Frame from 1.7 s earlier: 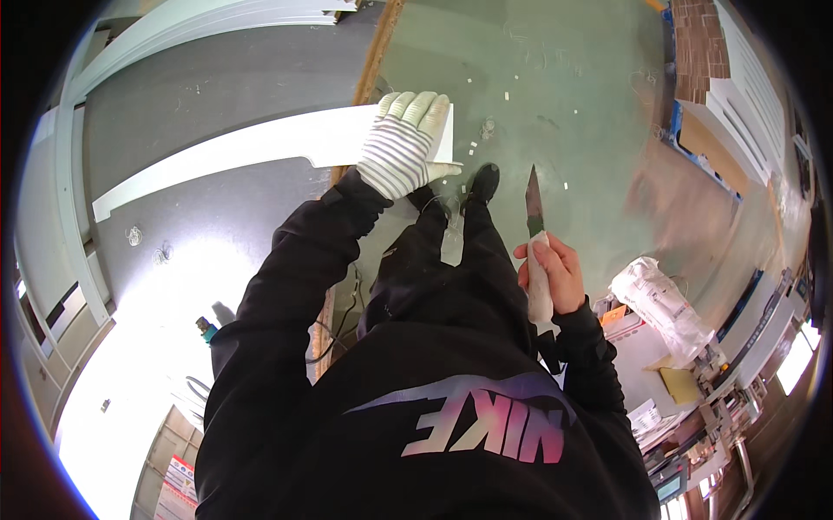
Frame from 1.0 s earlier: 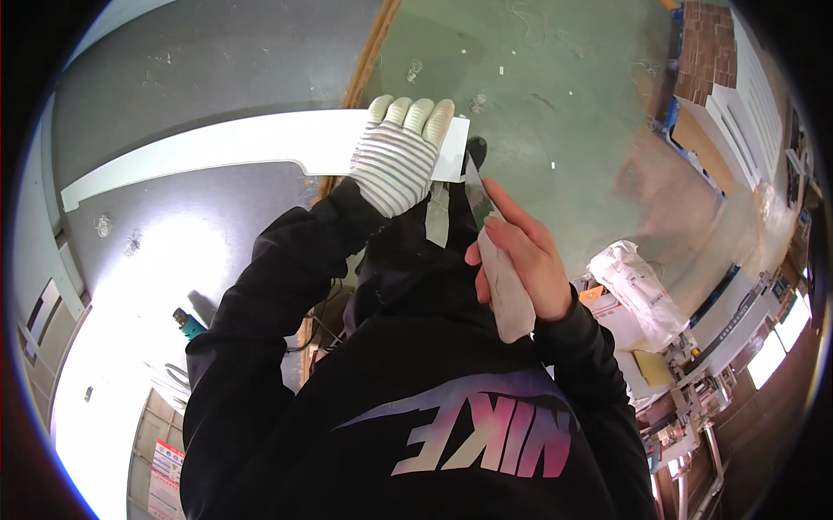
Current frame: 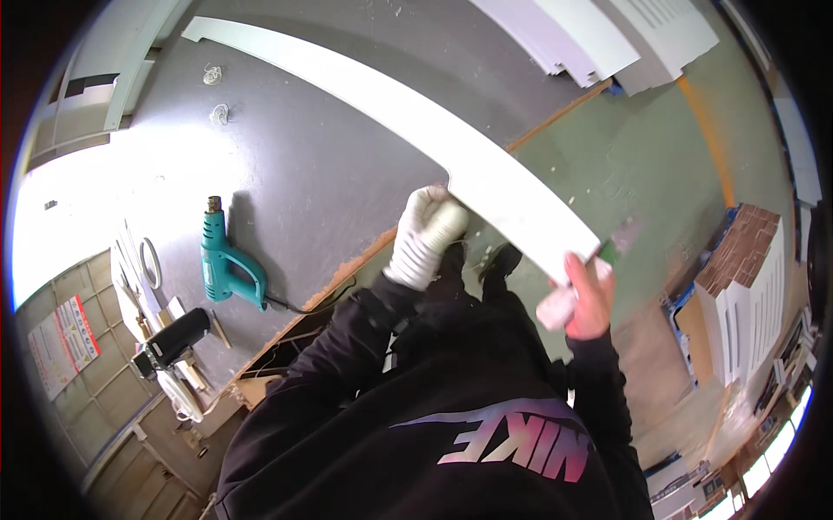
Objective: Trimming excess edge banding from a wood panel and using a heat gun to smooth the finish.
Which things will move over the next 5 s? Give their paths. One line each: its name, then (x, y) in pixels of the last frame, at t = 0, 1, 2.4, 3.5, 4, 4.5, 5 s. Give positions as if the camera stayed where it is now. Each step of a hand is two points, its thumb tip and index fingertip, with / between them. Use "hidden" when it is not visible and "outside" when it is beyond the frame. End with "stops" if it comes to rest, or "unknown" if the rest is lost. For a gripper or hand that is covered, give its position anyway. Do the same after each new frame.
long curved white wood panel: (410, 114) hidden (345, 175) (316, 186) (362, 197) (357, 202) (344, 184)
knife with white wrapped handle: (583, 279) (625, 300) (530, 303) (578, 210) (593, 231) (547, 235) (447, 180)
left hand: (457, 212)/(463, 193) (615, 309)/(637, 215) (473, 209)/(493, 182) (525, 241)/(503, 213) (526, 267)/(516, 254) (445, 236)/(449, 227) (463, 234)/(463, 225)
right hand: (571, 257)/(562, 256) (627, 281)/(619, 290) (538, 281)/(527, 255) (583, 246)/(581, 201) (607, 257)/(594, 225) (554, 253)/(542, 226) (464, 187)/(441, 167)

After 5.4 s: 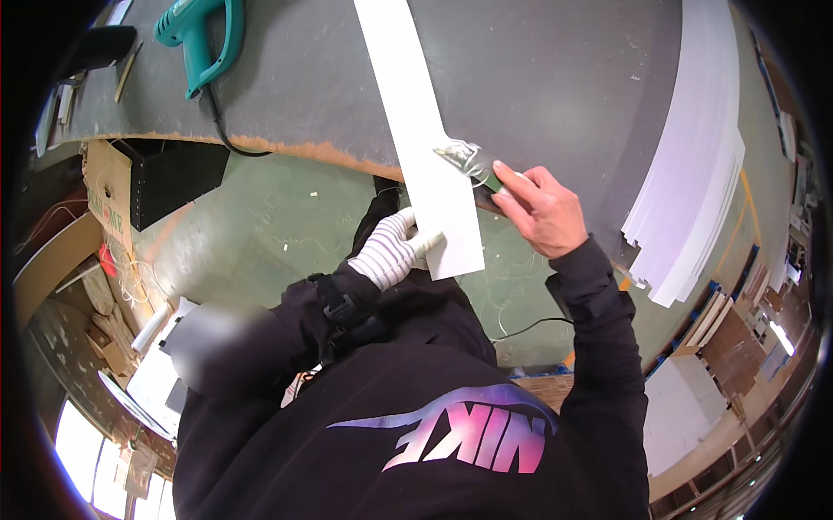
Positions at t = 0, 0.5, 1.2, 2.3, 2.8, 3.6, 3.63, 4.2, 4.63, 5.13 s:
long curved white wood panel: (398, 65) (404, 58) (407, 129) (406, 144) (445, 107) (468, 92) (465, 87) (469, 91) (505, 244) (499, 263)
knife with white wrapped handle: (492, 178) (474, 135) (515, 295) (465, 298) (539, 366) (518, 171) (511, 150) (454, 6) (512, 279) (516, 218)
left hand: (443, 232)/(443, 220) (440, 211)/(437, 202) (430, 269)/(424, 259) (428, 267)/(408, 229) (470, 203)/(469, 193) (435, 66)/(438, 54) (435, 69)/(439, 57) (418, 111)/(435, 98) (453, 66)/(452, 24) (462, 101)/(465, 59)
right hand: (505, 197)/(504, 164) (482, 156)/(477, 125) (485, 280)/(482, 241) (452, 267)/(460, 233) (537, 356)/(544, 338) (517, 184)/(522, 155) (512, 159)/(516, 131) (426, 34)/outside (499, 297)/(523, 265) (509, 234)/(522, 207)

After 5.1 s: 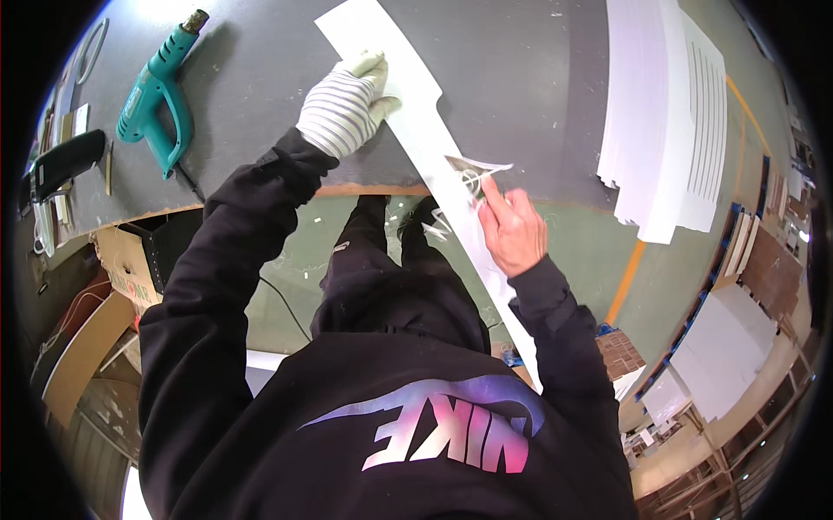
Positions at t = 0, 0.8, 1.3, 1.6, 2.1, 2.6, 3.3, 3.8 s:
long curved white wood panel: (475, 240) (461, 204) (459, 215) (451, 213) (468, 217) (463, 223) (464, 235) (670, 457)
knife with white wrapped handle: (483, 192) outside (468, 187) (432, 175) (466, 203) (541, 118) stops
left hand: (390, 102)/(379, 63) (395, 120)/(394, 81) (391, 137)/(393, 81) (391, 136)/(393, 84) (387, 133)/(391, 76) (377, 126)/(376, 66) (556, 387)/(635, 190) (488, 363)/(524, 310)
right hand: (480, 210)/(483, 180) outside (457, 144)/(478, 139) (421, 119)/(431, 127) (435, 167)/(458, 152) (538, 220)/(581, 185) (473, 329)/(506, 305) (592, 443)/(646, 420)

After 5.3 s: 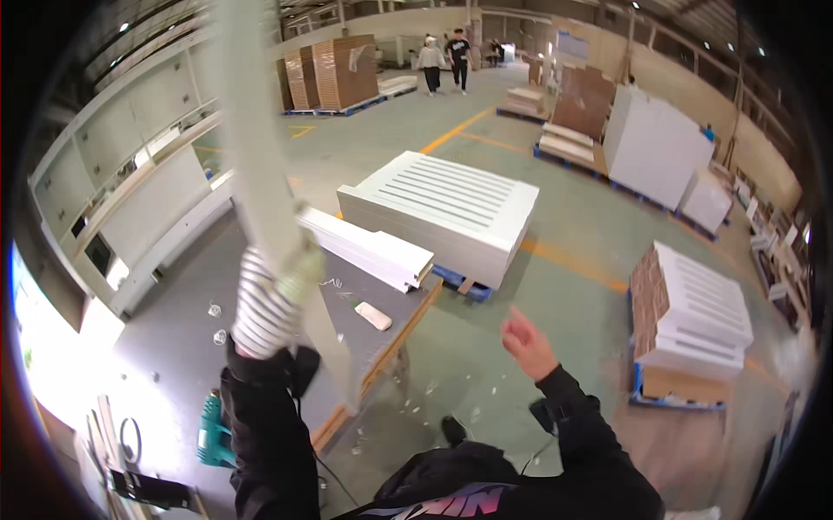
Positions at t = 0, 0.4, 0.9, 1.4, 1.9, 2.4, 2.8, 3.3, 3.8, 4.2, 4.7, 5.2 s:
long curved white wood panel: (271, 221) (447, 342) (310, 350) (243, 331) (186, 289) (175, 256) (152, 247) (241, 353) (274, 344) (253, 367) (238, 369) (262, 369)
knife with white wrapped handle: (368, 313) (368, 313) (368, 313) (368, 313) (368, 313) (368, 313) (368, 313) (368, 313) (368, 313) (368, 313) (370, 319) (412, 377)
left hand: (306, 259)/(301, 221) (332, 379)/(325, 353) (232, 359)/(245, 331) (166, 325)/(173, 307) (288, 286)/(287, 253) (317, 284)/(300, 250) (294, 292)/(292, 260) (88, 289)/(108, 266) (287, 340)/(292, 337) (307, 378)/(287, 390) (350, 403)/(305, 391) (333, 398)/(297, 383)
right hand: (504, 344)/(507, 314) (615, 262)/(598, 255) (513, 314)/(500, 312) (487, 289)/(511, 269) (409, 294)/(410, 290) (401, 306)/(393, 304) (390, 309)/(383, 314) (508, 337)/(515, 351) (502, 337)/(506, 349) (413, 374)/(420, 380) (386, 334)/(372, 309) (433, 388)/(417, 372)

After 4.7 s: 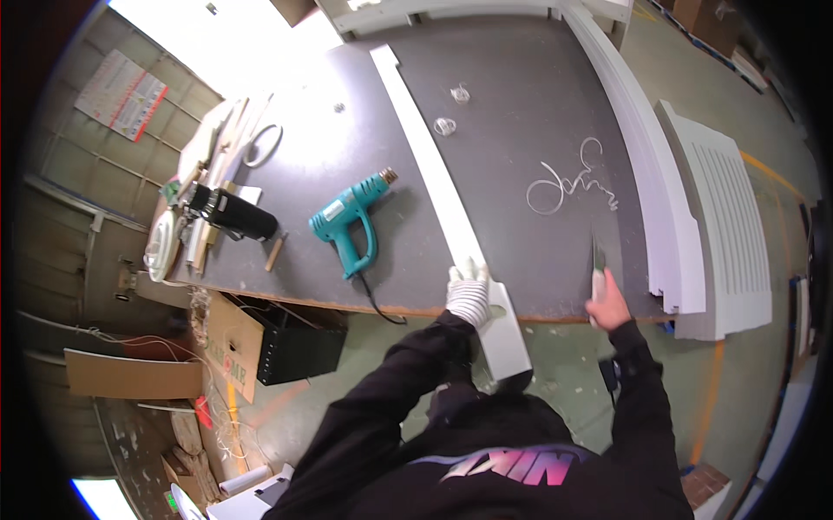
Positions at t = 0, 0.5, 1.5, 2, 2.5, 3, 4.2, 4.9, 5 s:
long curved white wood panel: (439, 185) (462, 208) (459, 202) (457, 195) (442, 163) (490, 220) (506, 244) (544, 323) (545, 325)
knife with white wrapped handle: (597, 277) (571, 374) (552, 279) (543, 249) (487, 182) (630, 366) (460, 169) (567, 321) (557, 306)
left hand: (500, 317)/(479, 264) (494, 298)/(480, 250) (497, 312)/(483, 264) (500, 309)/(485, 270) (507, 319)/(491, 272) (569, 359)/(588, 321) (505, 270)/(496, 249) (456, 229)/(442, 210) (455, 230)/(442, 211)
right hand: (591, 302)/(606, 267) (562, 395)/(571, 369) (554, 307)/(552, 285) (550, 287)/(542, 269) (496, 202)/(496, 185) (620, 385)/(634, 361) (465, 181)/(471, 166) (576, 349)/(576, 325) (569, 333)/(567, 310)

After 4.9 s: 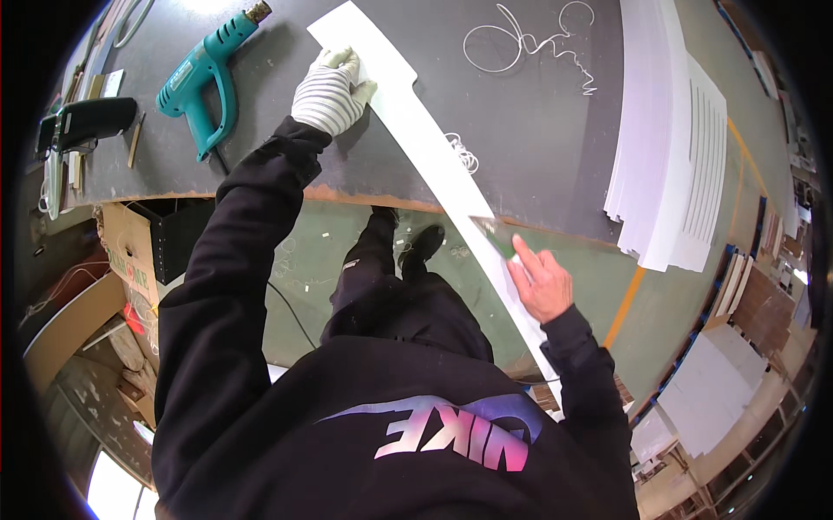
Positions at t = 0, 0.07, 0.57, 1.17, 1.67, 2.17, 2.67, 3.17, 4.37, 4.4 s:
long curved white wood panel: (475, 224) (476, 227) (458, 205) (447, 178) (444, 180) (460, 203) (443, 200) (456, 197) (464, 214) (467, 219)
knife with white wrapped handle: (510, 252) (502, 231) (447, 138) (382, 5) (425, 75) (467, 147) (415, 145) (492, 154) (478, 216) (481, 222)
left hand: (369, 83)/(353, 55) (368, 84)/(352, 57) (374, 93)/(359, 63) (382, 102)/(368, 67) (393, 131)/(366, 68) (392, 127)/(366, 67) (392, 130)/(371, 70) (389, 130)/(363, 66) (382, 127)/(355, 64) (382, 127)/(354, 64)
right hand: (510, 267)/(515, 237) (505, 246)/(508, 217) (449, 156)/(457, 128) (379, 8)/outside (393, 52)/(401, 36) (448, 125)/(457, 117) (392, 108)/(406, 124) (458, 127)/(467, 114) (465, 208)/(470, 173) (467, 216)/(472, 180)

